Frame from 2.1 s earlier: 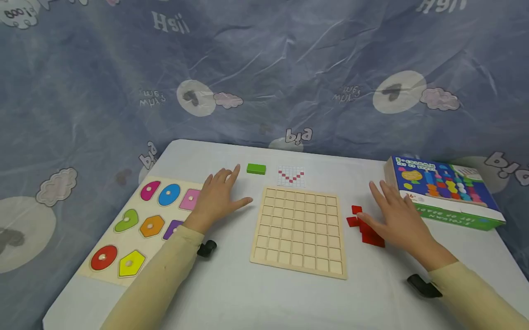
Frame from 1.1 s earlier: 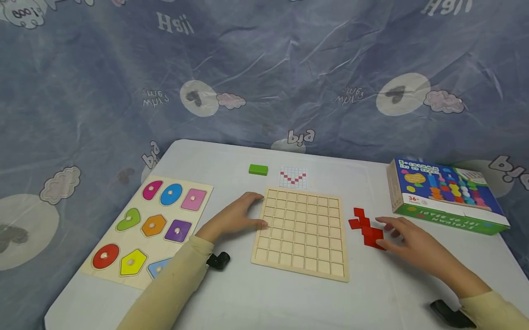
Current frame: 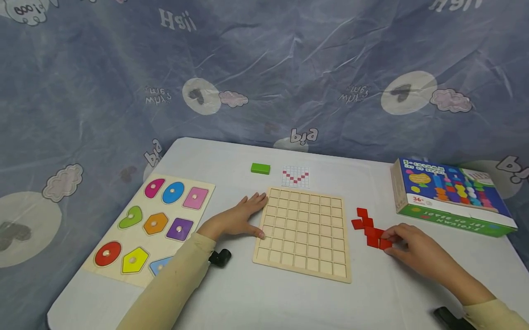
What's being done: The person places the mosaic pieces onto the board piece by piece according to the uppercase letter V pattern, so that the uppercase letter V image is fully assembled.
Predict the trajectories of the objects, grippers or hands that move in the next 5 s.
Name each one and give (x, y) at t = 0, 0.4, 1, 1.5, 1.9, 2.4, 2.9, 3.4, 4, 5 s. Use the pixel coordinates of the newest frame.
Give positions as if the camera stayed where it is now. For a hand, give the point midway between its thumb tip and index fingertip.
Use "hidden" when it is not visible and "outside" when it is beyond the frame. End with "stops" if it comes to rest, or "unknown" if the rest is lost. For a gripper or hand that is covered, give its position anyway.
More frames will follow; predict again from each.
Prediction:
red square mosaic tile: (385, 244) (386, 244) (385, 244) (373, 236) (358, 231) (341, 233) (324, 238) (310, 245) (302, 249) (302, 248)
right hand: (390, 248) (390, 247) (391, 244) (379, 234) (365, 231) (349, 231) (331, 237) (318, 244) (311, 249) (307, 251)

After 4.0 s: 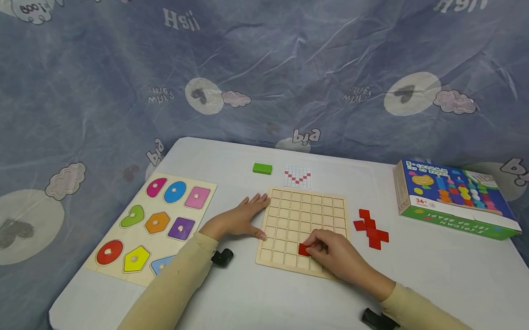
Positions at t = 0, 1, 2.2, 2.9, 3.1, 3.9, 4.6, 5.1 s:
right hand: (313, 250) (309, 252) (314, 246) (334, 244) (342, 241) (365, 226) (364, 228) (364, 231)

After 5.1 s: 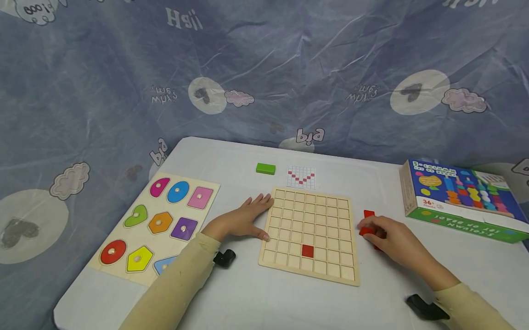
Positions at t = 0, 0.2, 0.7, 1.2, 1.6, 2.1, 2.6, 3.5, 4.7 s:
red square mosaic tile: (365, 231) (365, 231) (364, 230) (361, 229) (356, 229) (344, 230) (331, 233) (307, 238) (296, 236)
right hand: (369, 233) (368, 232) (369, 232) (366, 230) (362, 228) (351, 230) (339, 234) (314, 238) (302, 237)

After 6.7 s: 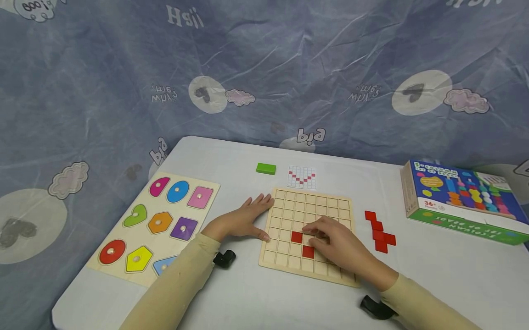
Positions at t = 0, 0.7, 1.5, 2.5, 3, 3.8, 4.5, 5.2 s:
red square mosaic tile: (381, 247) (381, 245) (380, 243) (375, 246) (375, 247) (368, 239) (347, 233) (323, 228)
right hand: (312, 237) (336, 239) (378, 243) (377, 249) (377, 250) (374, 237) (354, 233) (330, 229)

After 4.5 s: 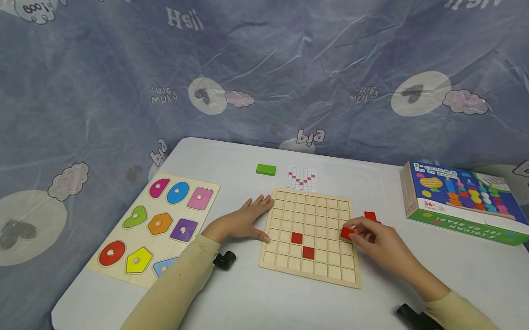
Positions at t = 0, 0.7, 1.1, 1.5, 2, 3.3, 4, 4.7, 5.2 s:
red square mosaic tile: (347, 234) (323, 229) (310, 227) (300, 225) (294, 225) (287, 224) stops
right hand: (354, 233) (330, 230) (317, 227) (307, 224) (299, 224) (292, 224) (292, 225) (296, 223) (308, 227)

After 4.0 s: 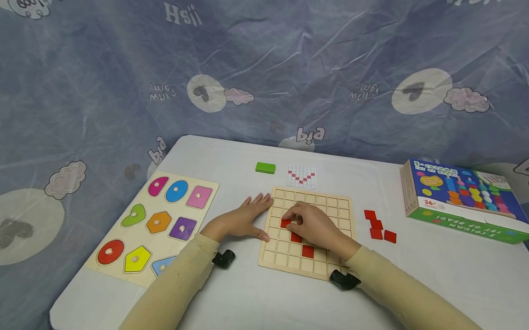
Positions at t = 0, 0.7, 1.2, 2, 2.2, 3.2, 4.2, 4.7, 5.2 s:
red square mosaic tile: (376, 234) (376, 234) (376, 234) hidden hidden (376, 233) (368, 237) (366, 237) (361, 228)
right hand: (291, 224) (295, 222) (307, 226) (336, 231) (345, 233) (381, 233) (371, 239) (371, 237) (367, 226)

